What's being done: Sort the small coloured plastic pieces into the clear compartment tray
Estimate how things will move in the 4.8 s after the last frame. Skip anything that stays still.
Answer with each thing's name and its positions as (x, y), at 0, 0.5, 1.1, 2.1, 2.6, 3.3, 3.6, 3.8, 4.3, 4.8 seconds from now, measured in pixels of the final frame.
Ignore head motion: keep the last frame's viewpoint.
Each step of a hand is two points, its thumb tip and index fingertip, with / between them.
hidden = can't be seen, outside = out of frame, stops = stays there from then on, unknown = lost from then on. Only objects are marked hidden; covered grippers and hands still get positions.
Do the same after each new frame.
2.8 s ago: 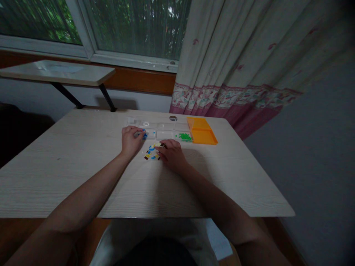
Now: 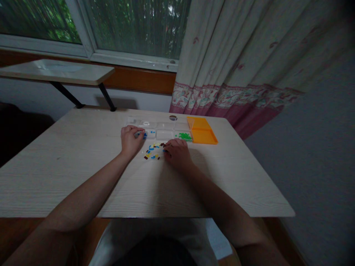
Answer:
left hand: (143, 132)/(143, 131) (145, 132)/(147, 131) (160, 146)/(163, 140) (160, 147)/(163, 142) (160, 147)/(162, 144) (142, 130)/(142, 130) (141, 130)/(140, 130) (143, 131)/(142, 130) (142, 131)/(140, 130) (142, 130)/(139, 131)
right hand: (166, 152)/(164, 150) (165, 146)/(162, 147) (166, 144)/(164, 147) (164, 144)/(162, 147) (165, 144)/(162, 147) (170, 141)/(165, 143) stops

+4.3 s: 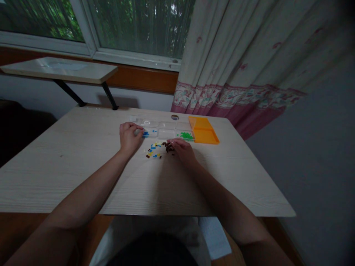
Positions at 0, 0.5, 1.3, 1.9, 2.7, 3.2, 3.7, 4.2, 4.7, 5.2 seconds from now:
small blue plastic piece: (155, 156) (155, 156) (155, 156) (156, 157) (155, 157) (154, 157) (155, 155) (157, 154) (158, 153) (162, 144)
left hand: (144, 130)/(142, 129) (144, 129)/(140, 130) (149, 132)/(149, 133) (150, 133)/(150, 133) (150, 133)/(150, 133) (150, 133)/(150, 133) (150, 133)/(151, 134) (150, 134)/(151, 134) (152, 135)/(152, 135) (162, 145)/(162, 147)
right hand: (171, 141)/(167, 142) (171, 141)/(166, 143) (162, 151)/(160, 150) (158, 158)/(156, 156) (158, 158)/(155, 158) (155, 158)/(154, 157) (155, 157)/(154, 156) (156, 156)/(154, 155) (159, 152)/(158, 153) (164, 146)/(163, 147)

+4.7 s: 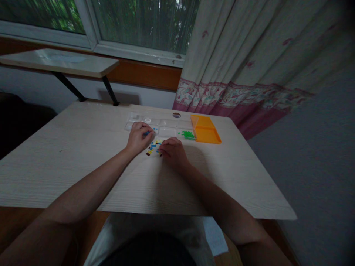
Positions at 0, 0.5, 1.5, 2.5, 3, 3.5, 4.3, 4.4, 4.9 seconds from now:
small blue plastic piece: (159, 151) (164, 142) (152, 131) hidden hidden hidden hidden hidden hidden
small blue plastic piece: hidden hidden hidden hidden (158, 152) (162, 145) stops
left hand: (153, 132)/(153, 133) (163, 143)/(163, 145) (152, 131)/(152, 132) (144, 127)/(143, 128) (144, 128)/(144, 128) (144, 128)/(144, 128) (154, 134)/(156, 132) (160, 140)/(161, 138) (163, 145)/(163, 145)
right hand: (160, 150)/(158, 151) (165, 144)/(164, 145) (166, 145)/(164, 143) (159, 154)/(158, 152) (160, 153)/(159, 153) (164, 147)/(163, 147) (167, 145)/(165, 145) stops

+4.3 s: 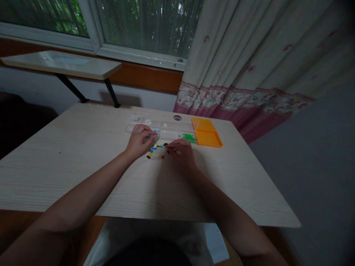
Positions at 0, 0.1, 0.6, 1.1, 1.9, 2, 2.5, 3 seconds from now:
small blue plastic piece: (165, 147) (165, 147) (164, 147) (164, 148) (164, 146) (164, 146) (156, 135) (149, 132)
left hand: (155, 136)/(156, 135) (160, 142)/(162, 140) (164, 148)/(164, 148) (164, 148)/(164, 148) (164, 147)/(164, 147) (164, 147)/(164, 148) (155, 136)/(155, 136) (148, 130)/(147, 130)

